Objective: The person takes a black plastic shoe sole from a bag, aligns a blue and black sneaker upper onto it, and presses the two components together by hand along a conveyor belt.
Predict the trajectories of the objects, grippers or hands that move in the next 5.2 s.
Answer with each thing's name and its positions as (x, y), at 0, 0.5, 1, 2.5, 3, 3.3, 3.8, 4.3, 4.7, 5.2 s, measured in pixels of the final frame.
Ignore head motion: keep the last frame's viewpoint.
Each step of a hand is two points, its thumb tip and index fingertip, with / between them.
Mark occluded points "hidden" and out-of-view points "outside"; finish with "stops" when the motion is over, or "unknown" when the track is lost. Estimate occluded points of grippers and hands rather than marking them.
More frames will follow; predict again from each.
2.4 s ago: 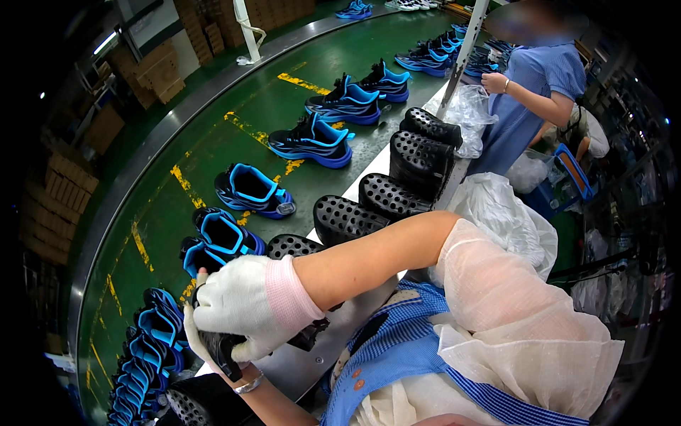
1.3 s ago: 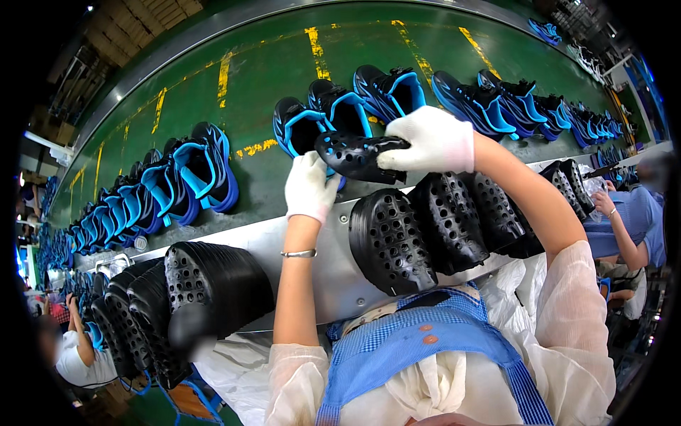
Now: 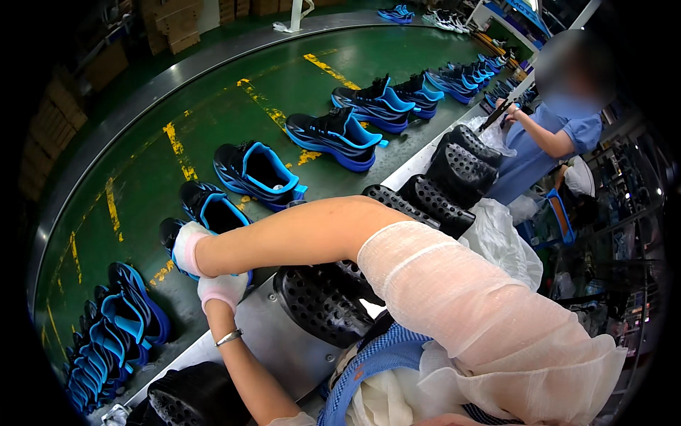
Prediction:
blue and black sneaker: (179, 243) (181, 243) (190, 268) stops
blue and black sneaker: (213, 208) (213, 208) (213, 208) (213, 208) (213, 208) (213, 208) (213, 208) (212, 216) (220, 216) (214, 224)
black perforated plastic shoe insert: hidden hidden (365, 250) (388, 231) (333, 275) (285, 256) (249, 242) (268, 214) (251, 212) hidden
left hand: (247, 266)/(233, 262) (245, 266)/(235, 261) (221, 279)/(208, 282) (290, 250)/(273, 234) (264, 320)/(277, 263) (271, 282)/(258, 233) (241, 255)/(252, 224) (251, 240)/(236, 230) (269, 227)/(259, 223) (275, 233)/(265, 243)
right hand: (199, 265)/(189, 257) (195, 258)/(187, 253) (355, 287)/(346, 256) (414, 257)/(417, 232) (411, 307)/(402, 275) (338, 276)/(320, 232) (299, 256)/(311, 233) (298, 212)/(314, 188) (251, 205)/(265, 184) (234, 222)/(226, 218)

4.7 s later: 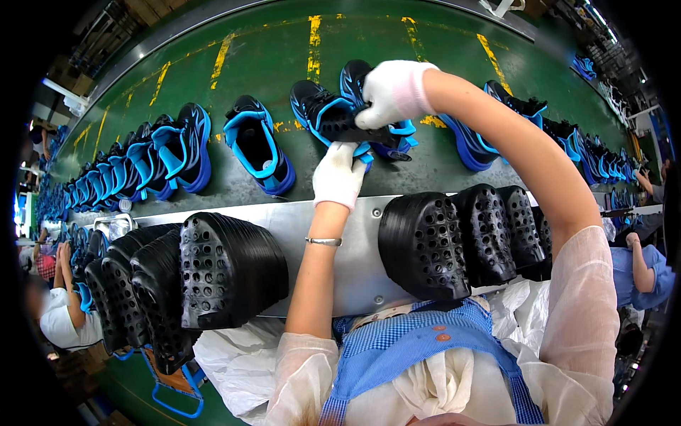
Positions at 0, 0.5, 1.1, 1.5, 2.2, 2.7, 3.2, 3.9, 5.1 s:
blue and black sneaker: (326, 117) (315, 122) (302, 111) (301, 110) (315, 121) (306, 122) stops
blue and black sneaker: (367, 98) (367, 98) (367, 98) (367, 98) (367, 98) (366, 108) (381, 126) (382, 126) (378, 107)
black perforated plastic shoe insert: (490, 232) (490, 232) (490, 232) (490, 232) (490, 232) (490, 232) (518, 233) (504, 229) (415, 174)
left hand: (366, 156)/(358, 146) (367, 165)/(351, 169) (340, 172)/(325, 171) (342, 167)/(325, 167) (333, 147)/(316, 127) (388, 143)/(378, 118) (400, 159)/(395, 146) (390, 171)/(386, 145) (417, 174)/(448, 146)
right hand: (365, 123)/(389, 114) (335, 132)/(329, 124) (309, 133)/(303, 127) (312, 139)/(305, 130) (530, 197)/(529, 181) (568, 230)/(569, 220) (516, 277)/(528, 246) (505, 269)/(516, 244) (486, 233)/(488, 187)

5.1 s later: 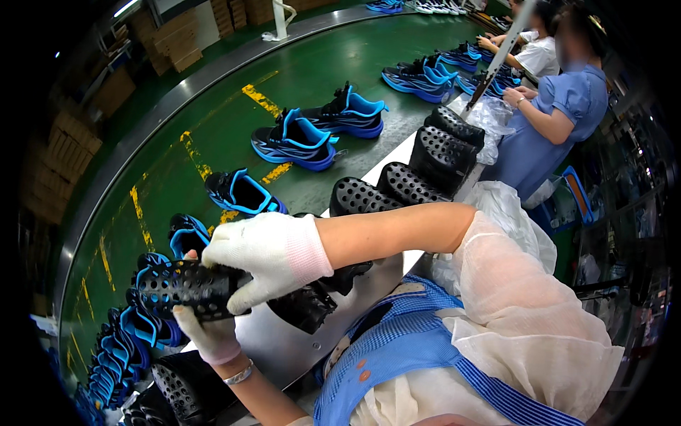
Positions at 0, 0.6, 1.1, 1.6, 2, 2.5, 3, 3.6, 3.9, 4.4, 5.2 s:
blue and black sneaker: (189, 236) (189, 236) (199, 240) (199, 244) (193, 245) (196, 243) (196, 245) (191, 251) (186, 249) (186, 249) (202, 260)
black perforated plastic shoe insert: (194, 291) (226, 257) (222, 238) (216, 231) hidden hidden hidden (212, 230) (219, 263) (206, 277) (213, 228)
left hand: (168, 306)/(192, 256) (214, 268)/(214, 258) (239, 255)/(231, 252) (239, 254)/(232, 253) (245, 251)/(239, 256) (248, 249)/(244, 254) (239, 247)/(241, 256) (226, 254)/(222, 251) (174, 278)/(191, 243) (183, 281)/(189, 261) (223, 261)/(213, 262)
right hand: (242, 302)/(221, 265) (239, 265)/(252, 241) (215, 234)/(231, 210) (204, 225)/(227, 207) (211, 249)/(209, 242) (206, 249)/(207, 244) (211, 246)/(212, 242) (219, 208)/(230, 204) (243, 248)/(240, 237) (238, 281)/(248, 252) (253, 229)/(261, 212)

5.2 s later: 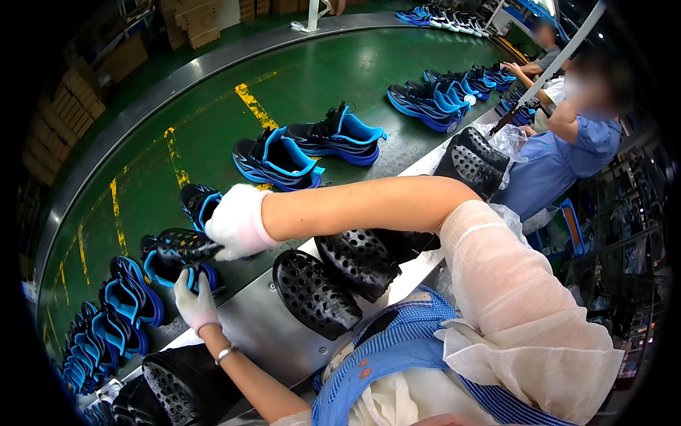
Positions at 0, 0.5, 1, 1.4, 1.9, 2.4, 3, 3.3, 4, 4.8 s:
blue and black sneaker: (176, 271) (196, 246) (195, 243) (192, 246) (192, 246) (192, 248) (191, 256) stops
black perforated plastic shoe insert: (186, 247) (222, 244) (203, 245) (205, 245) (208, 246) (212, 246) (237, 248) (245, 225) (224, 215) hidden
left hand: (197, 275)/(187, 273) (244, 254)/(233, 252) (248, 254)/(240, 256) (251, 254)/(244, 260) (247, 254)/(243, 262) (243, 256)/(233, 253) (227, 247)/(246, 224) (241, 220)/(253, 213) (251, 231)/(246, 224) (249, 236)/(249, 244)
right hand: (226, 260)/(236, 238) (236, 246)/(256, 220) (220, 243)/(221, 234) (212, 250)/(206, 244) (209, 247)/(207, 241) (224, 223)/(233, 216) (280, 246)/(283, 231) (276, 225)/(294, 208) (222, 210)/(236, 201) (216, 217)/(217, 216)

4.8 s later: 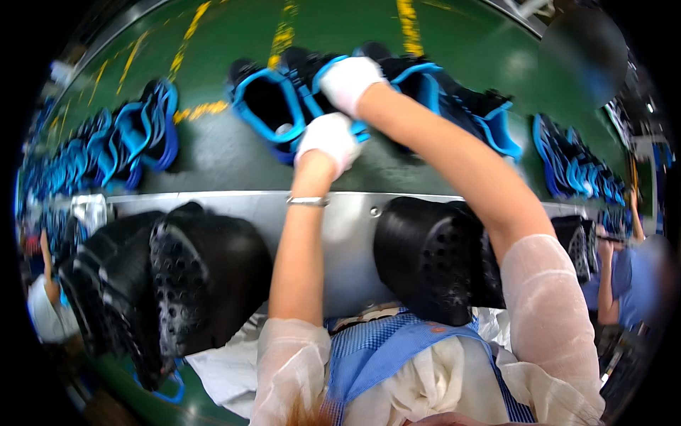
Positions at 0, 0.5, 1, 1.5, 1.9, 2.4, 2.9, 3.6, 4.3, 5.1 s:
blue and black sneaker: (266, 109) (266, 109) (358, 125) (348, 123) (359, 133) (346, 118) (346, 118) (334, 111) (329, 105) (335, 101)
blue and black sneaker: (316, 83) (289, 84) (379, 93) (373, 81) stops
black perforated plastic shoe insert: (442, 266) (442, 266) (442, 266) (442, 266) (446, 255) (446, 274) (390, 219) (377, 142) hidden hidden
left hand: (355, 136)/(345, 143) (275, 144)/(261, 124) (372, 161)/(362, 159) (365, 157)/(349, 163) (371, 165)/(355, 136) (401, 208)/(416, 171) (358, 184)/(369, 158) (367, 175)/(360, 154) (384, 151)/(372, 154) (385, 151)/(360, 149)
right hand: (330, 92)/(329, 91) (313, 153)/(322, 136) (436, 138)/(433, 122) (503, 291)/(512, 258) (460, 297)/(472, 267) (484, 320)/(504, 296) (428, 259)/(430, 207) (394, 143)/(416, 129) (342, 109)/(337, 104) (344, 118)/(346, 112)

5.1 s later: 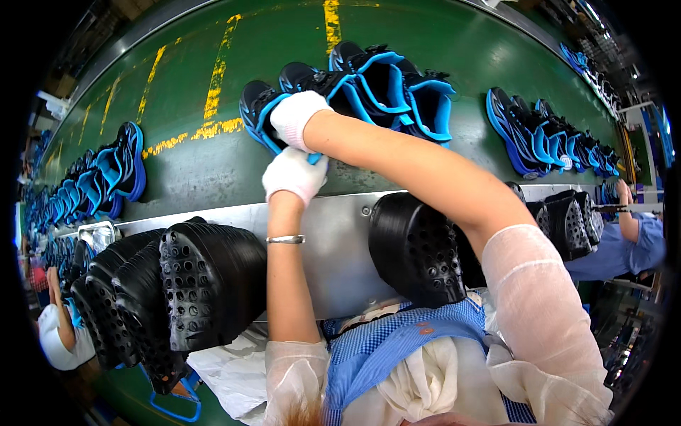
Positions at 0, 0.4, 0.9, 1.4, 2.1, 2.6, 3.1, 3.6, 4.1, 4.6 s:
blue and black sneaker: (269, 119) (257, 130) (217, 129) (226, 130) stops
blue and black sneaker: (319, 91) (313, 99) (260, 111) stops
blue and black sneaker: (372, 83) (372, 83) (372, 83) (366, 100) (364, 114) (364, 114) (364, 114) (364, 114) (357, 109) (352, 108)
blue and black sneaker: (428, 103) (416, 106) (408, 106) (409, 98) stops
black perforated plastic shoe insert: (431, 251) (431, 251) (431, 251) (431, 251) (429, 233) (478, 262) (396, 197) (383, 161) (400, 132) hidden
left hand: (324, 158)/(305, 161) (346, 133)/(332, 113) (270, 137)/(257, 128) (389, 140)/(381, 128) (364, 171)/(358, 143) (370, 159)/(367, 136) (353, 158)/(381, 123) (345, 136)/(348, 121) (402, 158)/(394, 142) (409, 162)/(394, 154)
right hand: (279, 134)/(284, 127) (410, 126)/(421, 125) (426, 138)/(428, 130) (463, 191)/(463, 173) (429, 278)/(440, 244) (483, 303)/(493, 264) (443, 248)/(446, 211) (420, 197)/(439, 181) (422, 131)/(444, 123) (371, 117)/(365, 110)

